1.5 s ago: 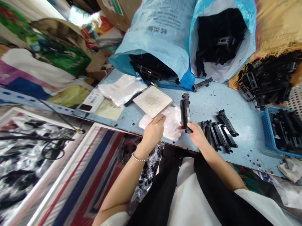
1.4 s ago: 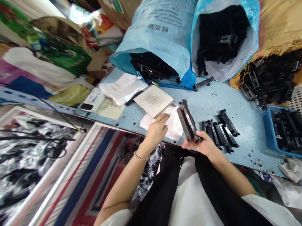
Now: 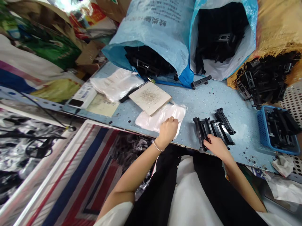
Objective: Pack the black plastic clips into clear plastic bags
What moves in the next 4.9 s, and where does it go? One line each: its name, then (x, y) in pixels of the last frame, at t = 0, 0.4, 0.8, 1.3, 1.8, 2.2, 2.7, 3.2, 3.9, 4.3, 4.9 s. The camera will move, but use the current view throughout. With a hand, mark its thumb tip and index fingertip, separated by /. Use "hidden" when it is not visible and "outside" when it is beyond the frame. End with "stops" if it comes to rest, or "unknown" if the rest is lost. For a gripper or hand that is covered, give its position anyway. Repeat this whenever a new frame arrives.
pair of black plastic clips: (201, 133) (197, 115) (197, 116) (190, 109) (191, 122) (173, 134) hidden hidden hidden hidden hidden
pair of black plastic clips: (212, 129) (212, 129) (212, 129) (212, 129) (212, 129) (212, 129) (211, 133) (202, 118) (195, 108) (188, 109) (187, 123)
clear plastic bag: (172, 119) (172, 119) (172, 119) (172, 120) (178, 117) (168, 132) hidden hidden hidden hidden hidden
clear plastic bag: hidden hidden hidden hidden hidden hidden hidden (174, 120) (174, 120) (172, 120) (181, 120)
left hand: (178, 123)/(178, 125) (175, 122)/(175, 123) (174, 120)/(170, 122) (167, 121)/(171, 123) (176, 132)/(186, 119) (166, 153)/(174, 143) (174, 130)/(172, 130) (178, 123)/(171, 123) (177, 122)/(176, 124) (169, 123)/(174, 124) (180, 136)/(191, 127)
right hand: (205, 140)/(205, 142) (196, 121)/(195, 123) (196, 122)/(194, 125) (186, 113)/(186, 116) (188, 127)/(185, 134) (193, 140)/(189, 137) (213, 138)/(217, 138) (202, 125)/(200, 127) (196, 112)/(194, 117) (188, 114)/(188, 116) (185, 127)/(184, 132)

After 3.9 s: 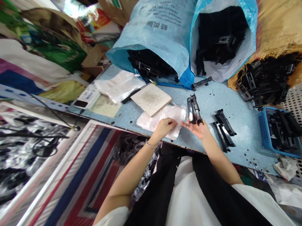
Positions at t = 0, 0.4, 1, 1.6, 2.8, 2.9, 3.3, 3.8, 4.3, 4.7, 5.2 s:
pair of black plastic clips: (194, 110) (187, 110) (185, 124) (146, 150) hidden hidden hidden hidden hidden hidden hidden
pair of black plastic clips: (224, 136) (224, 136) (224, 136) (224, 135) (195, 115) (196, 113) (191, 109) (184, 129) (189, 124) (175, 135) hidden
pair of black plastic clips: (226, 122) (226, 122) (226, 122) (226, 122) (226, 122) (226, 122) (226, 122) (226, 122) (226, 122) (226, 122) (214, 121)
clear plastic bag: (174, 121) (172, 121) (181, 122) (145, 150) hidden hidden hidden hidden hidden hidden hidden
clear plastic bag: hidden hidden hidden hidden (174, 120) (174, 121) (172, 121) (175, 119) (185, 120) (171, 133) hidden
left hand: (177, 123)/(176, 126) (169, 124)/(174, 125) (180, 137)/(190, 128) (141, 153)/(145, 148) (175, 121)/(173, 124) (175, 122)/(173, 124) (172, 122)/(168, 122) (169, 123)/(171, 116) (180, 143)/(191, 137) (167, 158)/(177, 151) (171, 135)/(168, 136)
right hand: (195, 114)/(194, 118) (187, 115)/(188, 117) (185, 128)/(184, 133) (229, 140)/(230, 138) (195, 126)/(195, 126) (194, 125)/(195, 125) (186, 118)/(187, 119) (188, 135)/(183, 140) (189, 132)/(188, 135) (192, 143)/(188, 137) (218, 126)/(212, 123)

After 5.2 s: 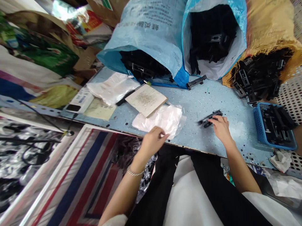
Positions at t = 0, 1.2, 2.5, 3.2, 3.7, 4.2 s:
pair of black plastic clips: (210, 119) (177, 123) (141, 151) hidden hidden hidden
black plastic clip: (197, 82) (197, 82) (197, 82) (192, 118) (195, 125) (203, 137)
clear plastic bag: (171, 122) (169, 119) (143, 152) hidden hidden hidden
left hand: (168, 135)/(165, 136) (173, 126)/(170, 129) (140, 157)/(144, 152) (194, 120)/(196, 118) (199, 121)/(198, 124) (205, 128)/(202, 135)
right hand: (215, 124)/(208, 121) (180, 129)/(179, 131) (190, 103)/(186, 97) (200, 109)/(194, 107) (204, 121)/(199, 126) (197, 151)/(203, 149)

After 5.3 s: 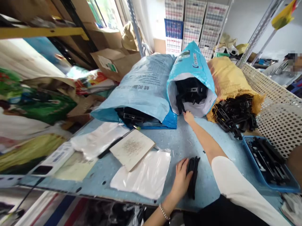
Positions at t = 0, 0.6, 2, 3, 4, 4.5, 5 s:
black plastic clip: (193, 176) (213, 175) stops
bunch of black plastic clips: (181, 105) (187, 156) (194, 183) stops
black plastic clip: hidden hidden (185, 121) (182, 162) (186, 179) stops
bunch of black plastic clips: hidden hidden hidden hidden hidden (196, 98) (194, 111)
left hand: (192, 172)/(190, 160) (183, 146)/(191, 146) (184, 154)/(179, 144) (183, 165)/(183, 155) (185, 168)/(184, 159) unknown
right hand: (183, 109)/(183, 110) (198, 151)/(197, 155) (187, 130)/(188, 128) (185, 159)/(186, 156) (196, 133)/(195, 130) (193, 96)/(197, 91) unknown

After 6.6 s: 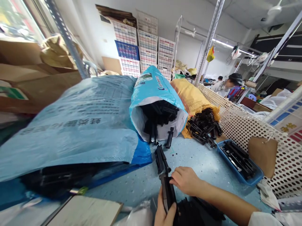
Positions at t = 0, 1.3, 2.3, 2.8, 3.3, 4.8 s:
bunch of black plastic clips: (167, 188) (164, 210) (180, 206) (164, 221) outside hidden
left hand: (170, 201)/(163, 186) (162, 200)/(165, 200) (190, 222)/(173, 199) (176, 224)/(159, 203) outside/(167, 212) outside
right hand: (169, 184)/(173, 182) outside/(178, 216) (190, 199)/(185, 190) outside (205, 213)/(199, 189) outside

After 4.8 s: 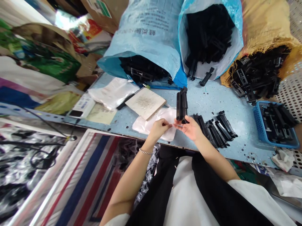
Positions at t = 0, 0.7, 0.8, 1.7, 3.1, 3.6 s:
pair of black plastic clips: (182, 105) (174, 133) (174, 129) hidden hidden hidden
pair of black plastic clips: (201, 124) (201, 124) (201, 124) (196, 126) (183, 131) (174, 129)
clear plastic bag: hidden hidden hidden (168, 122) (168, 122) (174, 124)
left hand: (172, 125)/(167, 127) (158, 127)/(163, 115) (161, 131)/(168, 117) (170, 134)/(166, 132) (165, 130)/(169, 121) (178, 145)/(185, 132)
right hand: (185, 116)/(180, 118) (185, 133)/(177, 143) (181, 131)/(175, 140) (201, 134)/(204, 133) (186, 134)/(181, 143) (181, 134)/(178, 139)

